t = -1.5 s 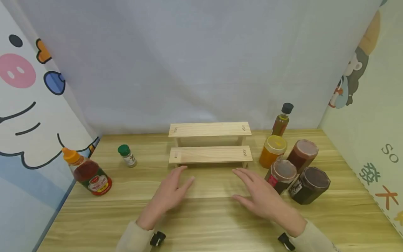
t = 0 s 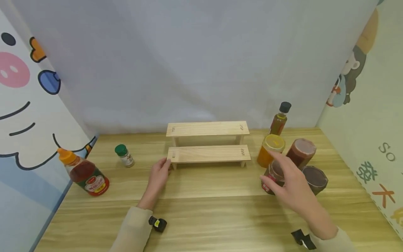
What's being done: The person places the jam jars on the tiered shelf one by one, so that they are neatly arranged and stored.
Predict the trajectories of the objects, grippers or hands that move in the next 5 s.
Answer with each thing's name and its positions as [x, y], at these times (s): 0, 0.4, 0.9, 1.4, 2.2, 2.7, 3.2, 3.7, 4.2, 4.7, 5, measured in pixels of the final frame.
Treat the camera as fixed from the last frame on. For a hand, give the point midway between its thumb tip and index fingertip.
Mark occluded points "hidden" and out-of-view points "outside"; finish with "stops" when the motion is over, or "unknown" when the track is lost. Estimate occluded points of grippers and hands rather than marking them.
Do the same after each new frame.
dark purple jam jar: [311, 182] [311, 182] [311, 182] [311, 182] [311, 182] [305, 183] [306, 184] [306, 184] [314, 178] [318, 170] [317, 165]
right hand: [259, 163] [278, 157] [291, 160] [302, 166] [298, 179] [297, 182] [297, 181] [299, 181] [305, 176] [310, 167] [308, 161]

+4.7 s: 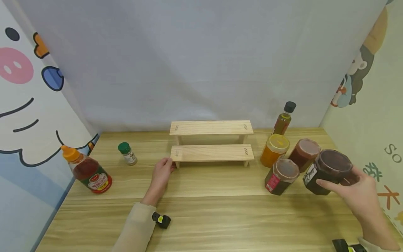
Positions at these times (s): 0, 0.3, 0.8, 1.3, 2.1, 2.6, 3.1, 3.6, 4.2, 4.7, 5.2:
dark purple jam jar: [327, 172] [327, 165] [313, 155] [286, 146] [241, 135] [225, 129] [210, 123] [197, 114] [194, 115] stops
right hand: [314, 167] [313, 161] [301, 153] [276, 145] [233, 134] [218, 129] [205, 122] [191, 114] [188, 114] [188, 115] [197, 120]

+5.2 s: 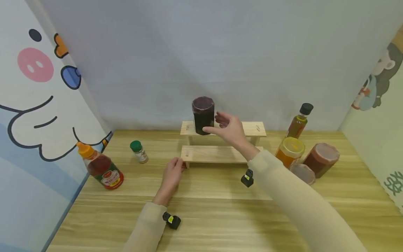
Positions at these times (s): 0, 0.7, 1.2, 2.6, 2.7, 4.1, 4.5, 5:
right hand: [208, 120] [223, 134] [246, 133] [294, 137] [299, 138] [316, 151] [310, 158] [308, 160]

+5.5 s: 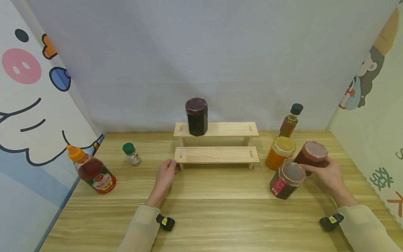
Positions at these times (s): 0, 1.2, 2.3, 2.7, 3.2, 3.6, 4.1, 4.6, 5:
red jam jar: [310, 157] [320, 141] [284, 121] [265, 122] [249, 120] [240, 116] [236, 116] stops
right hand: [298, 158] [305, 141] [272, 122] [254, 121] [240, 120] [232, 117] [228, 115] stops

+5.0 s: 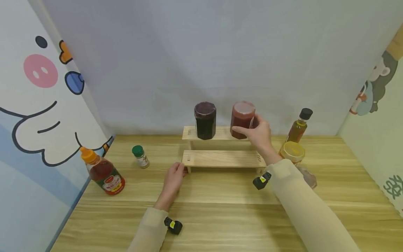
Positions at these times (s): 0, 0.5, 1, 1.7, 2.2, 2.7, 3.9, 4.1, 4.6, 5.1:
brown jam jar with pink label: [306, 181] [306, 181] [306, 181] [306, 181] [306, 181] [306, 181] [306, 181] [307, 191] [305, 190] [302, 188]
right hand: [236, 121] [243, 123] [258, 124] [275, 139] [282, 152] [291, 163] [291, 180] [289, 180] [287, 182] [287, 183]

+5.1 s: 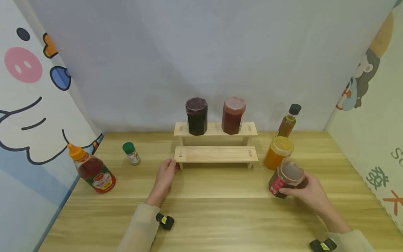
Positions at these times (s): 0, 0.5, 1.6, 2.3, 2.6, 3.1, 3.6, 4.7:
brown jam jar with pink label: [286, 179] [286, 180] [271, 170] [254, 162] [250, 158] [238, 151] [224, 147] [200, 143]
right hand: [276, 177] [276, 177] [262, 167] [246, 159] [241, 156] [230, 149] [217, 145] [194, 142]

